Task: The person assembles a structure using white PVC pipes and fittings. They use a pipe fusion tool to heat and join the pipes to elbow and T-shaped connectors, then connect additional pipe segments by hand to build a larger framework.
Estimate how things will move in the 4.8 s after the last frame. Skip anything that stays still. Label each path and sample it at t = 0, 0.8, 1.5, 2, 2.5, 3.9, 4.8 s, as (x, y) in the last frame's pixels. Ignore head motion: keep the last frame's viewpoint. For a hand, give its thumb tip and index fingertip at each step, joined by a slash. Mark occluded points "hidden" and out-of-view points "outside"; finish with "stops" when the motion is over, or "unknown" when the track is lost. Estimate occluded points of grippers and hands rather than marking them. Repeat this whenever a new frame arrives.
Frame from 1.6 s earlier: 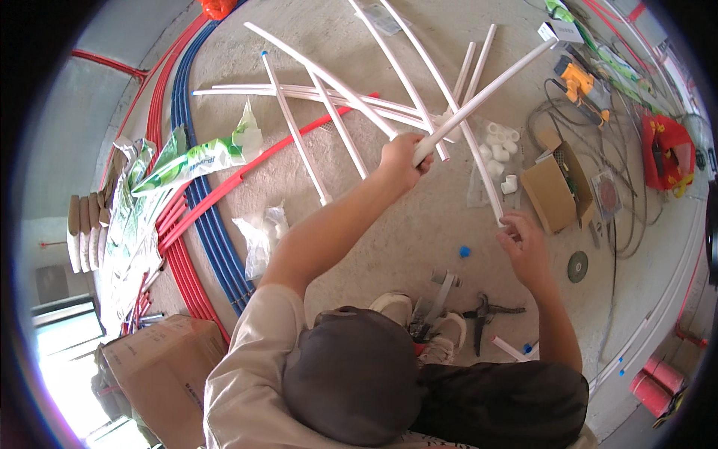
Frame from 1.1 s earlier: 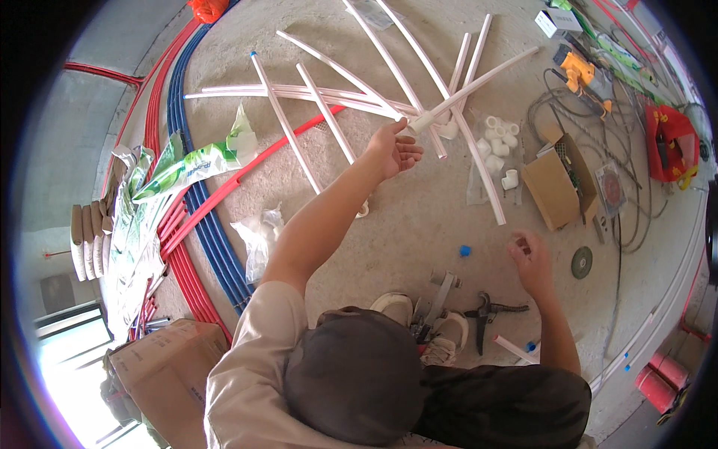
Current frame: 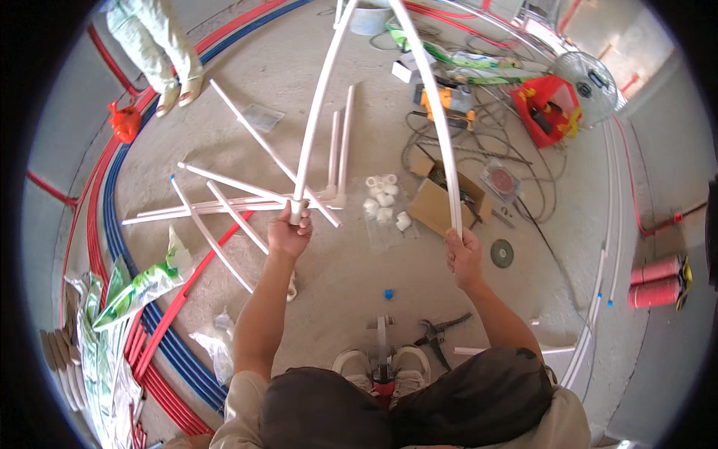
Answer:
long white pipe with red stripe: (432, 95) (601, 189) (567, 205) (489, 103) (335, 215) (390, 243) (419, 262)
L-shaped white pipe assembly with tee: (302, 180) (326, 196) stops
left hand: (287, 201)/(306, 202) (302, 210)/(305, 225) (433, 287)/(464, 224) (534, 265)/(518, 243) (291, 204)/(312, 209) (255, 253)/(261, 260) (186, 284)/(196, 289)
right hand: (450, 231)/(450, 244) (541, 200)/(530, 215) (422, 272)/(424, 271) (401, 277)/(408, 268) (497, 230)/(503, 222) (506, 213)/(503, 210) (524, 221)/(520, 217)

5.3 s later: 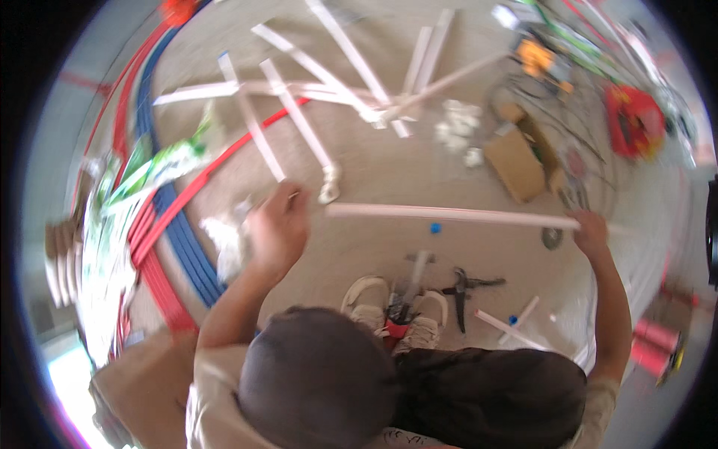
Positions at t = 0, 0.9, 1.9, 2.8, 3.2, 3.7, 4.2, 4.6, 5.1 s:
long white pipe with red stripe: (482, 216) (414, 192) (287, 191) (403, 204) (430, 205) (416, 207) (396, 197) (317, 139) (532, 197)
small blue pipe cap: hidden hidden hidden (578, 242) (563, 243) hidden hidden hidden hidden
left hand: (316, 198)/(308, 199) (353, 180)/(364, 172) (434, 255)/(434, 240) (304, 181)/(314, 178) (317, 180)/(329, 175) (317, 187)/(327, 183) (374, 189)/(372, 186) (270, 136)/(274, 129) (246, 160)/(242, 156)
right hand: (575, 224)/(567, 214) (487, 214)/(481, 202) (443, 187)/(403, 219) (588, 234)/(579, 229) (569, 239)/(563, 227) (552, 227)/(540, 231) (555, 215)/(549, 212) (599, 220)/(606, 212) (643, 217)/(631, 211)

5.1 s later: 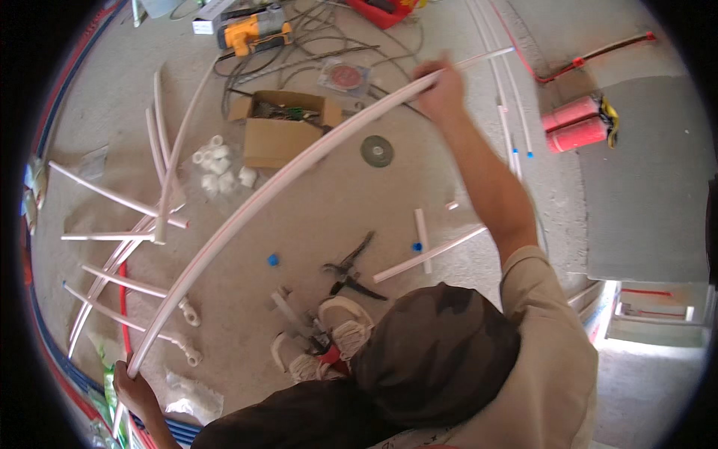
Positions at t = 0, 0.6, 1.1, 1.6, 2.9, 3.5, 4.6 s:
long white pipe with red stripe: (292, 171) (338, 174) (397, 171) (395, 174) (388, 204) (390, 196) (381, 197)
blue-capped white pipe with elbow and tee: (121, 319) (121, 319) (121, 319) (121, 319) (128, 321) (115, 353) (191, 217)
left hand: (134, 351)/(130, 352) (205, 337)/(196, 344) (237, 343)/(221, 328) (297, 303)/(277, 305) (187, 343)/(195, 347) (202, 379)/(205, 347) (248, 315)/(247, 316)
right hand: (439, 56)/(420, 63) (390, 103)/(387, 116) (431, 97)/(434, 113) (453, 92)/(456, 103) (340, 263)/(325, 250) (339, 260)/(328, 247) (334, 253)/(327, 243)

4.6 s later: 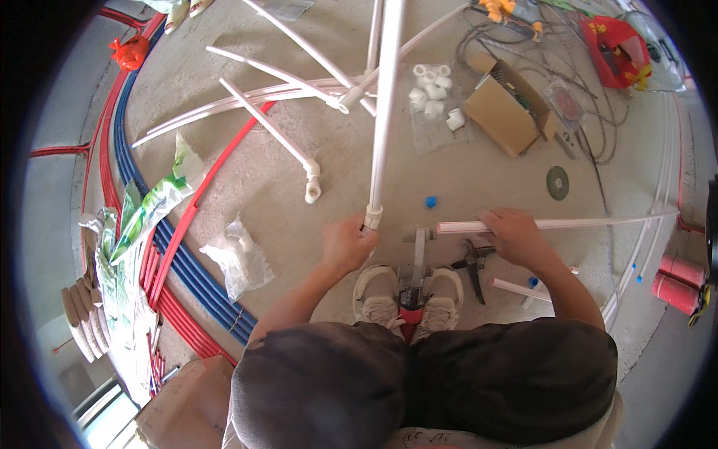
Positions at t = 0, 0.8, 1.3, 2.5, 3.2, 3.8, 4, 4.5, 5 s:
long white pipe with red stripe: (555, 223) (554, 215) (588, 215) (240, 56) (152, 207) (224, 198) (251, 209) (258, 202) (246, 230)
blue-capped white pipe with elbow and tee: (384, 112) (417, 113) (418, 105) (418, 105) (418, 105) (418, 105) (418, 105) (418, 105) (413, 118)
left hand: (370, 230)/(364, 229) (373, 205)/(365, 202) (454, 220)/(441, 210) (352, 166)/(348, 192) (268, 189)/(288, 221) (307, 187)/(365, 165) (340, 209)/(407, 188) (355, 239)/(356, 214) (344, 259)/(347, 256)
right hand: (486, 236)/(489, 224) (483, 227)/(485, 214) (497, 228)/(508, 213) (517, 205)/(506, 184) (505, 202)/(497, 193) (460, 234)/(449, 224) (425, 249)/(406, 241) (399, 238)/(400, 234) (388, 155)/(397, 169)

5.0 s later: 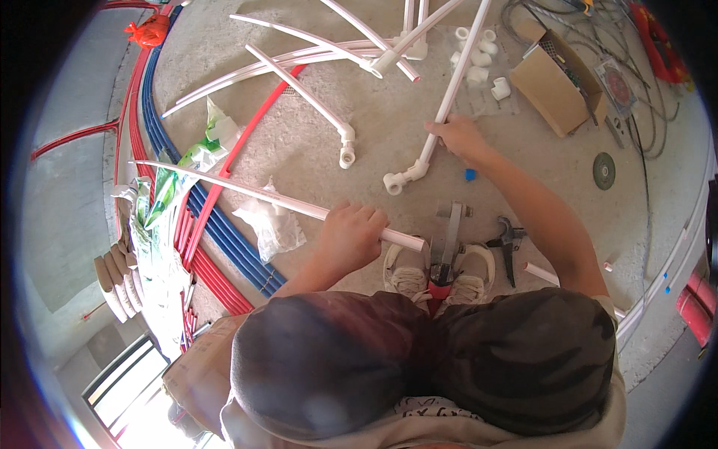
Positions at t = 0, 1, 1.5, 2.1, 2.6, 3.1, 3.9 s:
long white pipe with red stripe: (275, 199) (270, 210) (257, 209) (242, 209) (247, 203) (278, 196) (249, 187)
blue-capped white pipe with elbow and tee: (454, 84) (589, 117) (506, 45) (546, 87) (630, 191) (637, 229) (622, 237)
left hand: (375, 229)/(378, 227) (382, 227)/(371, 208) (394, 239)/(403, 208) (401, 245)/(415, 217) (419, 252)/(413, 234) (406, 236)/(393, 219) (393, 219)/(376, 210)
right hand: (427, 121)/(437, 136) (564, 119)/(563, 128) (450, 144)/(459, 143) (434, 252)/(415, 205) (524, 204)/(521, 178) (534, 230)/(541, 206) (528, 229)/(532, 210)

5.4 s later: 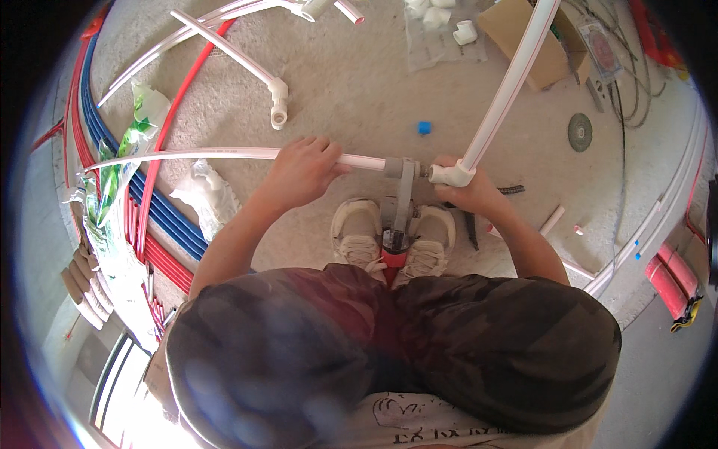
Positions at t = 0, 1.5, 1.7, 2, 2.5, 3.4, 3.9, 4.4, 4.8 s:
long white pipe with red stripe: (241, 153) (249, 159) (251, 160) (258, 159) (260, 165) (265, 168) (249, 166) (245, 161) (240, 159)
blue-capped white pipe with elbow and tee: (505, 95) (517, 109) (507, 103) (497, 103) (526, 115) (523, 113) (503, 92) (486, 76) (499, 69)
left hand: (347, 171)/(330, 160) (352, 187)/(332, 178) (353, 186)/(334, 176) (353, 183)/(334, 176) (359, 196)/(337, 188) (363, 198)/(343, 189) (365, 190)/(344, 186) (369, 179)/(344, 177) (371, 179)/(348, 176)
right hand: (439, 188)/(437, 177) (432, 206)/(433, 191) (433, 203)/(433, 190) (439, 202)/(441, 194) (439, 214)/(447, 205) (435, 213)/(440, 203) (431, 208)/(437, 199) (432, 194)/(430, 183) (433, 192)/(432, 181)

